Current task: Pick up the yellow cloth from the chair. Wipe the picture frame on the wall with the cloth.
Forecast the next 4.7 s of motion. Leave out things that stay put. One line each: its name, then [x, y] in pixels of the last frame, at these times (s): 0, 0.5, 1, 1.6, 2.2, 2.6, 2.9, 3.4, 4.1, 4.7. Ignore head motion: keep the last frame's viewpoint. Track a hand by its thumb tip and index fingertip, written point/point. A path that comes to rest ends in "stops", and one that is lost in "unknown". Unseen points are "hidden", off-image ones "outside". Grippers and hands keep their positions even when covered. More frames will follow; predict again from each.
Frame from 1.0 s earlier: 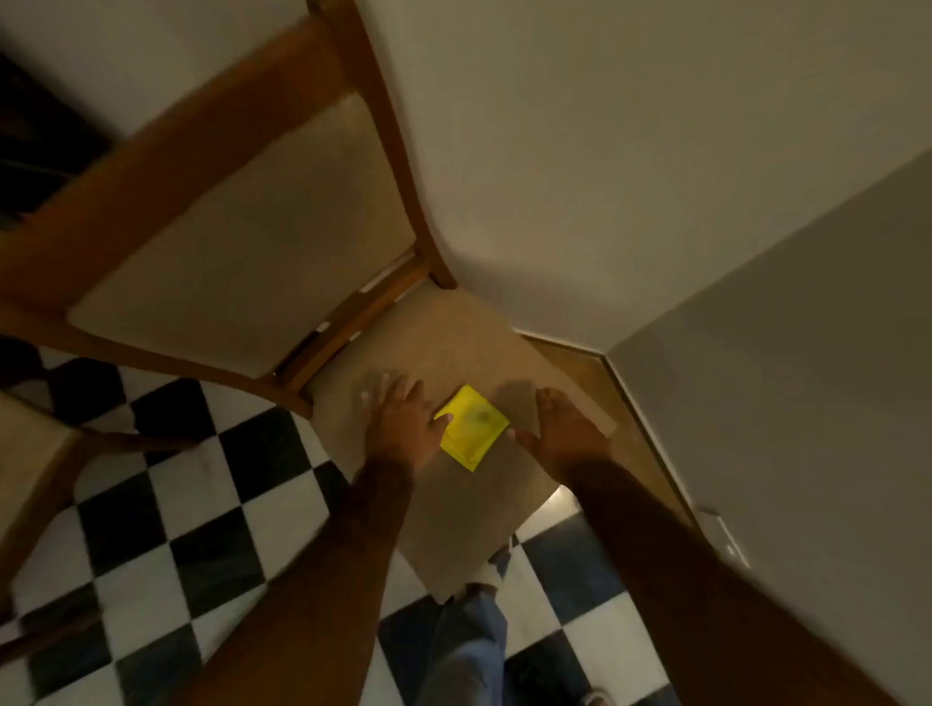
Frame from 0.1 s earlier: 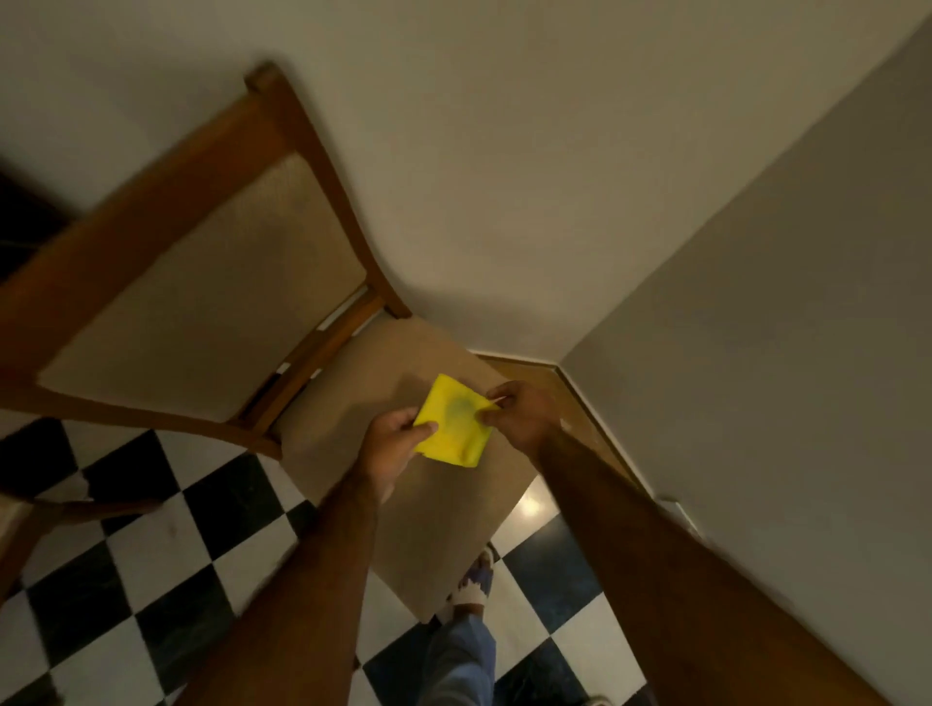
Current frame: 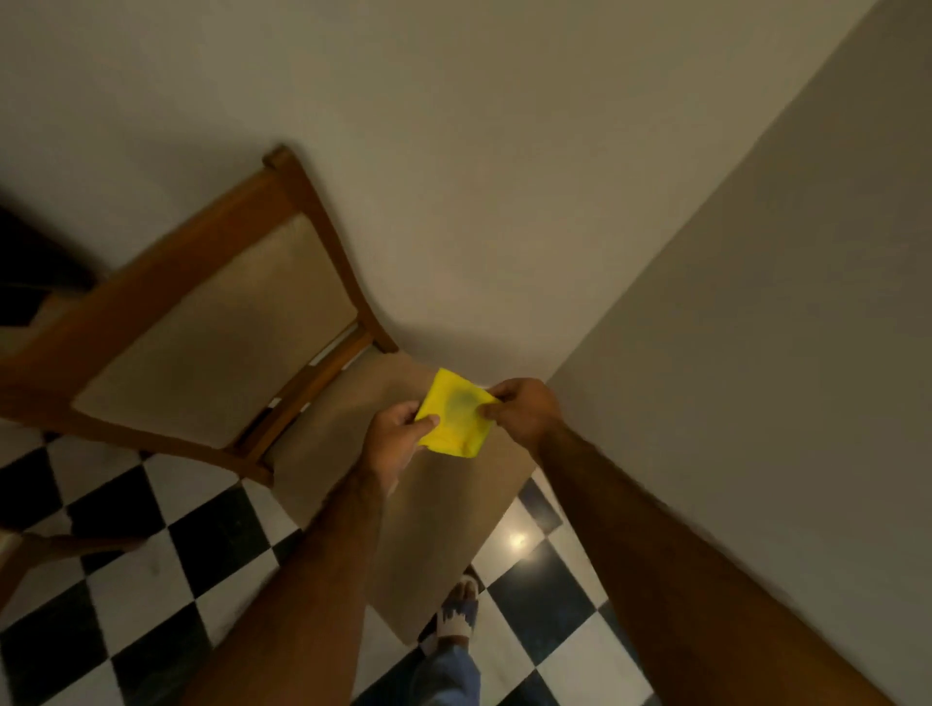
folded yellow cloth: [456, 413] [657, 259] hidden hidden hidden hidden hidden hidden hidden hidden
left hand: [435, 423]/[438, 417] [620, 252]/[615, 242] unknown
right hand: [481, 415]/[485, 403] [715, 246]/[720, 229] unknown

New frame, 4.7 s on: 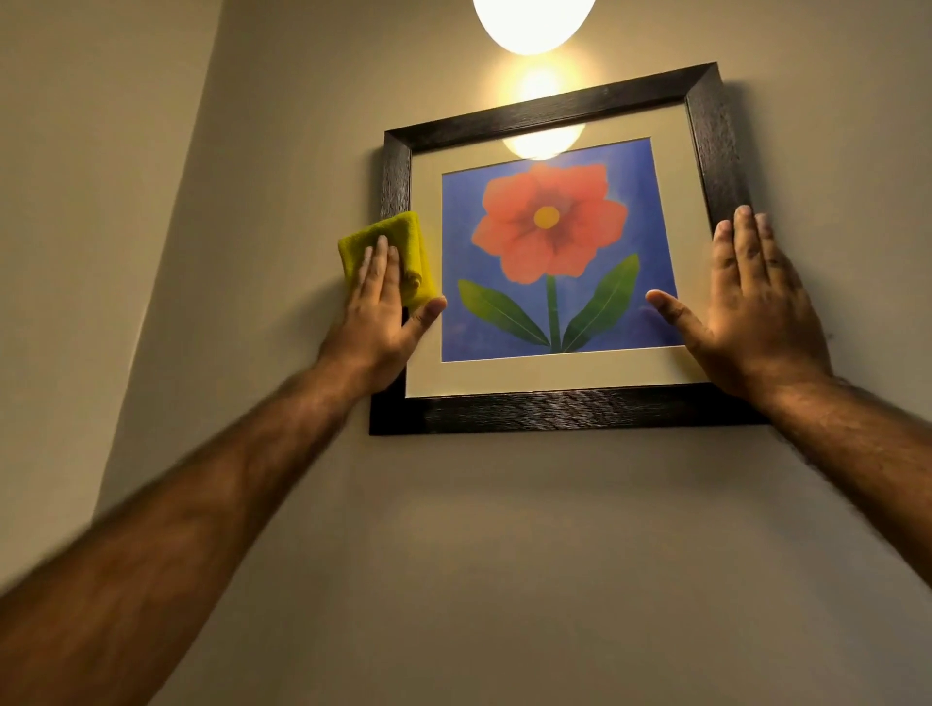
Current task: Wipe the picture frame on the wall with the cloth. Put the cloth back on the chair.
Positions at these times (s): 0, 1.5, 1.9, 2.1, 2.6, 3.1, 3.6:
folded yellow cloth: [387, 263] [364, 351] [210, 468] [81, 556] outside hidden hidden
left hand: [439, 312]/[387, 257] [345, 326]/[336, 311] [197, 437]/[200, 418] [34, 560]/[47, 547] outside unknown
right hand: [659, 293]/[740, 222] [470, 366]/[504, 276] [237, 470]/[256, 481] [113, 564]/[134, 563] outside unknown

